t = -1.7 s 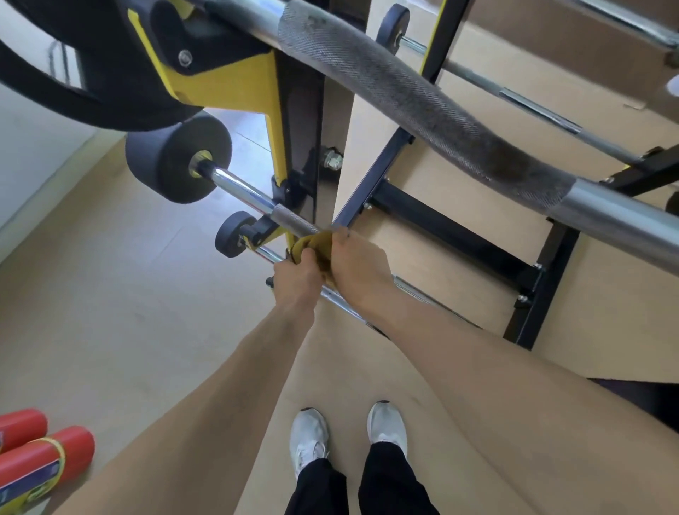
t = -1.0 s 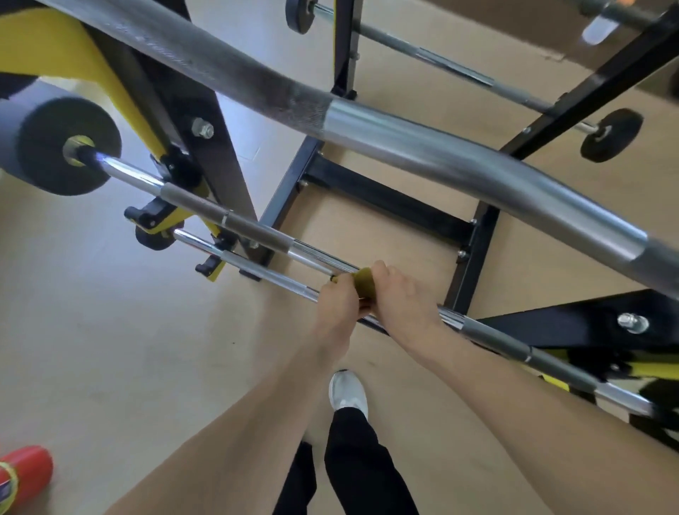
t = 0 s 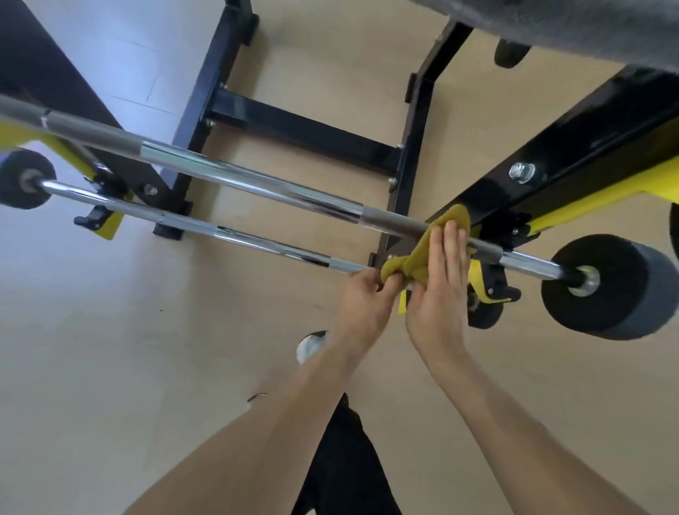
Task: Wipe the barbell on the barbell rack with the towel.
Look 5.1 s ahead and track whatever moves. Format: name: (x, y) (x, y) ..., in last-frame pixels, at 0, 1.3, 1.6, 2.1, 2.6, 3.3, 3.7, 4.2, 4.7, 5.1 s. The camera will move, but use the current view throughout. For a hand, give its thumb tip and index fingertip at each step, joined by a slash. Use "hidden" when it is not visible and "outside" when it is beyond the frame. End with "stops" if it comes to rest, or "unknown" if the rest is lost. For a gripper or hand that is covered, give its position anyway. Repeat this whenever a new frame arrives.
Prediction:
yellow towel: (424, 251) (330, 261) (285, 252) (218, 232) (132, 207) (121, 213) (145, 218) (147, 212) (170, 224) (175, 226)
left hand: (406, 271)/(397, 290) (334, 284)/(325, 264) (285, 279)/(291, 255) (201, 244)/(205, 237) (62, 182)/(35, 181) (67, 185)/(39, 174) (67, 185)/(47, 175) stops
right hand: (423, 275)/(442, 227) (320, 274)/(322, 262) (277, 263)/(283, 257) (210, 243)/(221, 240) (141, 218)/(143, 211) (116, 214)/(128, 204) (138, 219)/(151, 210) (157, 223)/(137, 195) (177, 230)/(174, 222) (179, 232)/(183, 225)

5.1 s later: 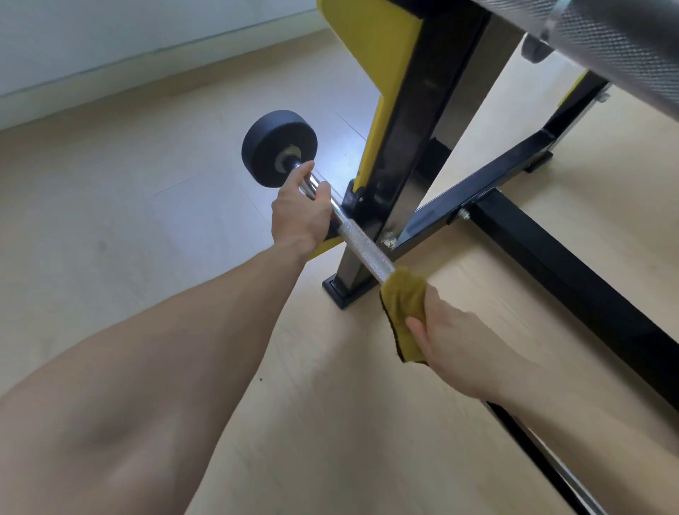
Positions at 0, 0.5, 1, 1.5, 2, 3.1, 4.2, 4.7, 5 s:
yellow towel: (403, 306) (392, 295) (387, 288) (371, 267) (352, 249) outside outside outside outside
left hand: (324, 179)/(312, 159) (324, 180)/(313, 161) (324, 180)/(313, 161) (323, 179)/(313, 160) (323, 180)/(313, 161) (609, 454)/(581, 461) outside/(583, 478) outside/(582, 470) outside/(580, 470)
right hand: (405, 318)/(412, 310) (391, 301)/(399, 282) (387, 301)/(400, 281) (375, 273)/(386, 269) (344, 239)/(360, 246) outside outside outside outside

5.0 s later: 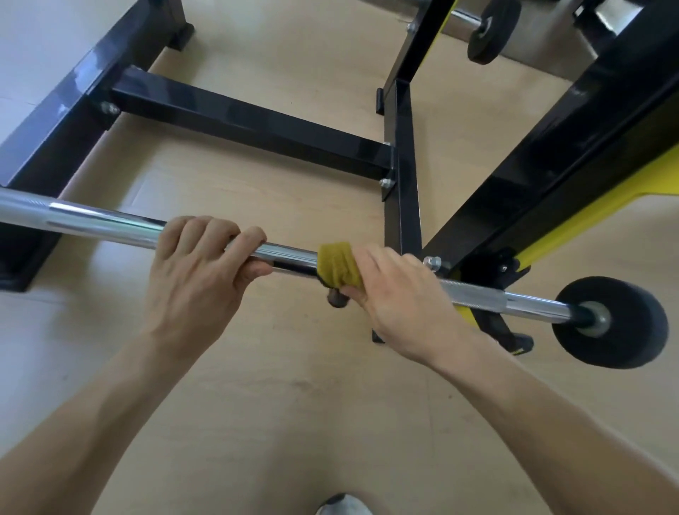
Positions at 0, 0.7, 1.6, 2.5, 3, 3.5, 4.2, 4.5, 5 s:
yellow towel: (338, 265) (369, 274) (299, 259) (346, 263) (571, 241) hidden outside outside outside
left hand: (268, 251)/(247, 235) (267, 250)/(248, 235) (266, 251)/(249, 232) (256, 266)/(253, 246) (298, 2)/outside outside outside outside outside
right hand: (345, 281)/(357, 270) (387, 297)/(390, 272) (309, 284)/(306, 239) (402, 302)/(373, 266) (639, 54)/(491, 175) unknown

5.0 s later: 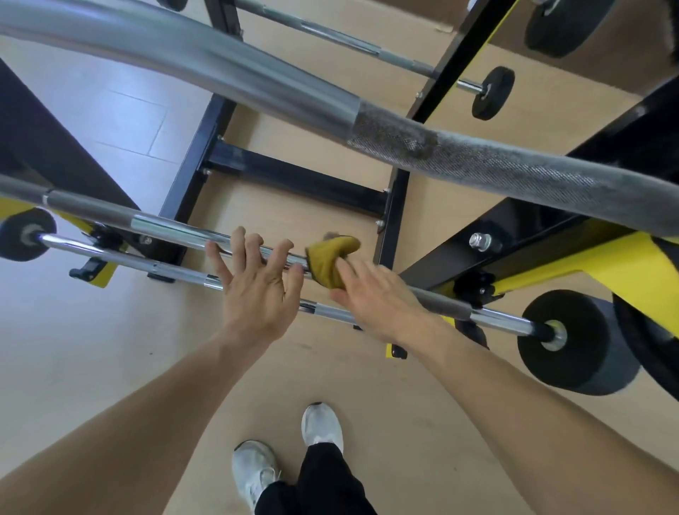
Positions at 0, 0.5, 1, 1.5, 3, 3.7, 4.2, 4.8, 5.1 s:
yellow towel: (330, 258) (352, 271) (376, 276) (408, 289) (339, 261) (366, 280) (387, 275) (260, 231) (144, 208)
left hand: (290, 260)/(287, 250) (291, 259)/(285, 258) (288, 260)/(285, 259) (289, 259)/(283, 258) (287, 259)/(280, 256) (285, 262)/(280, 258) (287, 262)/(281, 258) (250, 270)/(255, 242) (38, 215)/(24, 189)
right hand: (330, 292)/(336, 266) (357, 281)/(359, 270) (388, 294)/(390, 278) (416, 309)/(422, 285) (377, 297)/(380, 278) (384, 292)/(395, 287) (385, 303)/(400, 294) (259, 256)/(271, 260) (168, 242)/(151, 223)

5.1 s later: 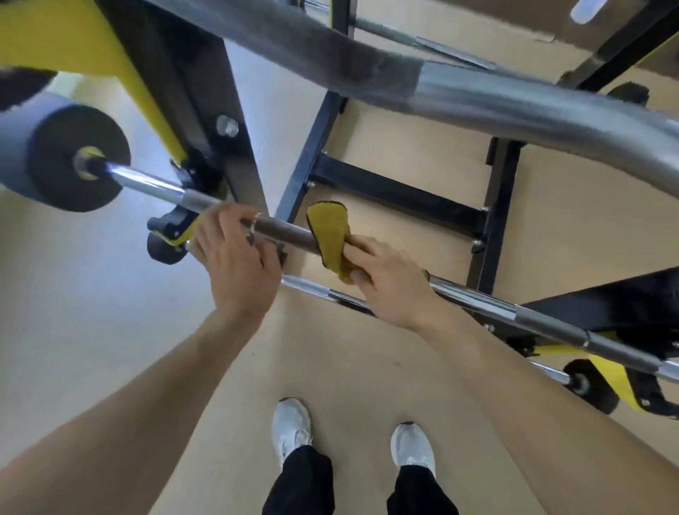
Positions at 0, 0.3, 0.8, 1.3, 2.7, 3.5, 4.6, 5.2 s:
yellow towel: (332, 236) (228, 210) (286, 234) (276, 232) (238, 232) (227, 211) (240, 217) (218, 221)
left hand: (256, 241)/(249, 217) (151, 171)/(115, 161) (134, 169)/(118, 159) (145, 165)/(146, 163) (149, 167)/(152, 169) (153, 173)/(149, 170) (146, 164)/(152, 172) (146, 167)/(146, 166)
right hand: (353, 270)/(335, 250) (255, 235)/(232, 199) (330, 267)/(287, 226) (323, 258)/(291, 216) (220, 219)/(236, 212) (249, 240)/(235, 201) (286, 253)/(236, 214) (256, 234)/(220, 189)

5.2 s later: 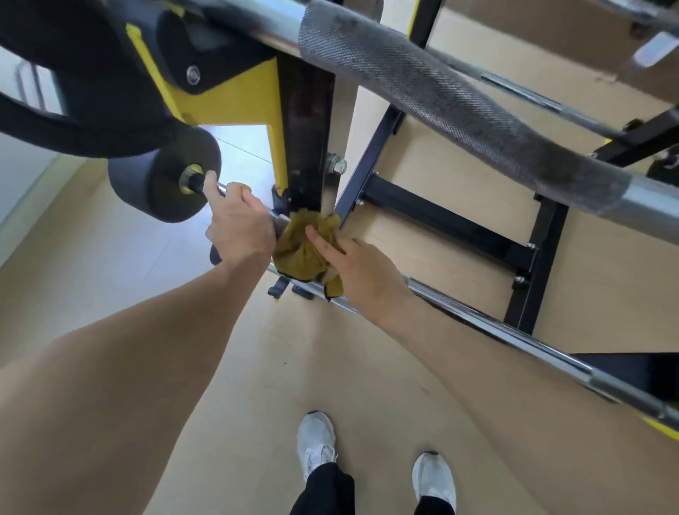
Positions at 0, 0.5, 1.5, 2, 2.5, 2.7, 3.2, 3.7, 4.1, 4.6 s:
yellow towel: (304, 248) (411, 317) (424, 157) (456, 147) (503, 171) (441, 143) (499, 164) outside (492, 116) (278, 55)
left hand: (245, 190)/(241, 187) (298, 220)/(317, 211) outside outside outside outside outside outside outside outside/(233, 4)
right hand: (337, 264)/(312, 219) (435, 318)/(399, 277) (404, 146)/(420, 96) (462, 101)/(466, 115) (534, 181)/(542, 170) (426, 109)/(450, 124) (483, 191)/(491, 70) outside (531, 59)/(501, 24) (233, 72)/(278, 1)

